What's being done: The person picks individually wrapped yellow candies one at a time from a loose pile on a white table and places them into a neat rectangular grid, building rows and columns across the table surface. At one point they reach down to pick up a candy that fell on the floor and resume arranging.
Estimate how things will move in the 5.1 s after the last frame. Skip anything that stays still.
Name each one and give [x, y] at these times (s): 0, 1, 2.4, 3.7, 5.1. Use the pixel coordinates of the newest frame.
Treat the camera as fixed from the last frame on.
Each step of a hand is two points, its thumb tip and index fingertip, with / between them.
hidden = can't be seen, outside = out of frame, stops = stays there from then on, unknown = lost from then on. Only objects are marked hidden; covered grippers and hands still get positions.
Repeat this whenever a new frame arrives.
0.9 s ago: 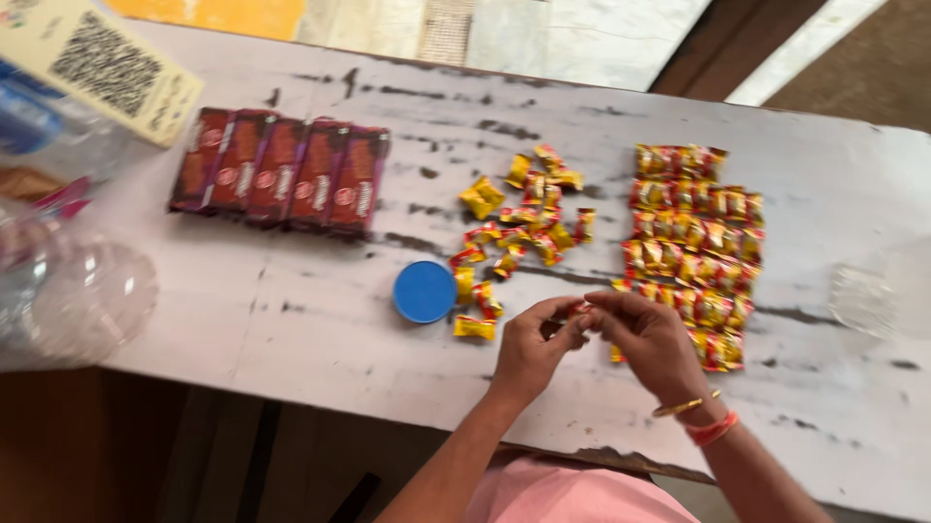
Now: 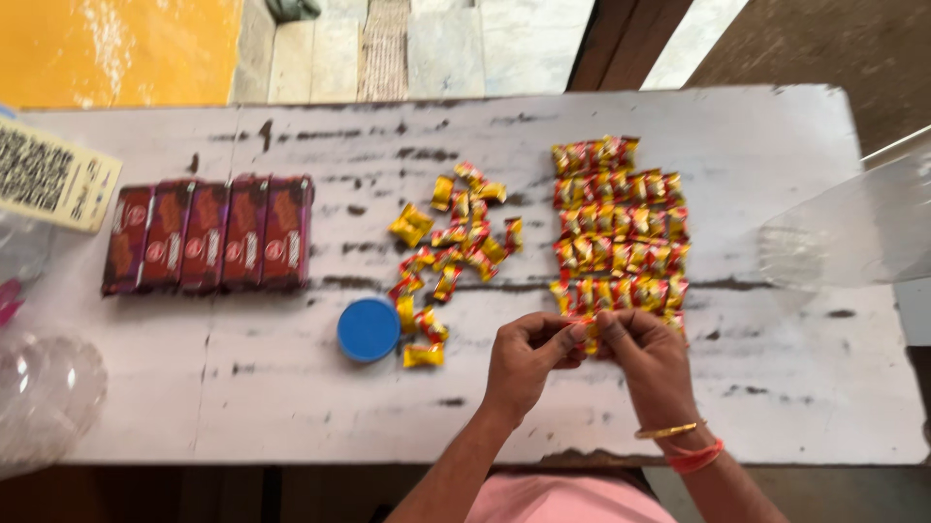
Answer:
yellow and red wrapped candy: [588, 330] [648, 170] [649, 151] stops
left hand: [577, 327]/[581, 326] [557, 304]/[542, 300] [566, 278]/[552, 274] [574, 173]/[584, 167] [532, 295]/[532, 273]
right hand: [609, 319]/[596, 327] [653, 172]/[655, 164] [659, 332]/[688, 295] [662, 335]/[682, 307] [664, 327]/[685, 302]

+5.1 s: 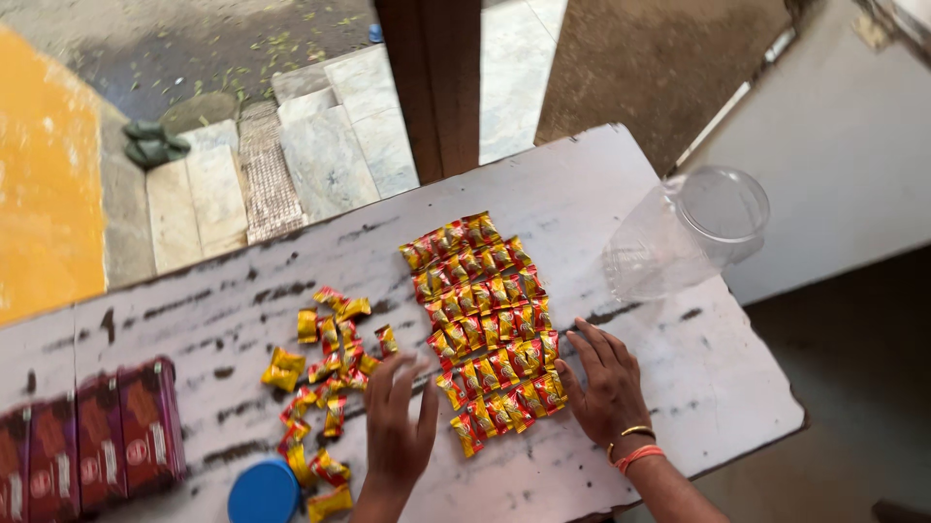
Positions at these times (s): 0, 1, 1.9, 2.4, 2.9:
yellow and red wrapped candy: [356, 379] [356, 379] [413, 403] [420, 427] [430, 426]
left hand: [430, 385]/[422, 365] [401, 418]/[388, 401] [404, 405]/[401, 387] [420, 420]/[433, 413] [426, 423]/[437, 415]
right hand: [564, 366]/[574, 335] [395, 386]/[393, 353] [447, 396]/[449, 374] [456, 407]/[454, 400] [464, 401]/[462, 402]

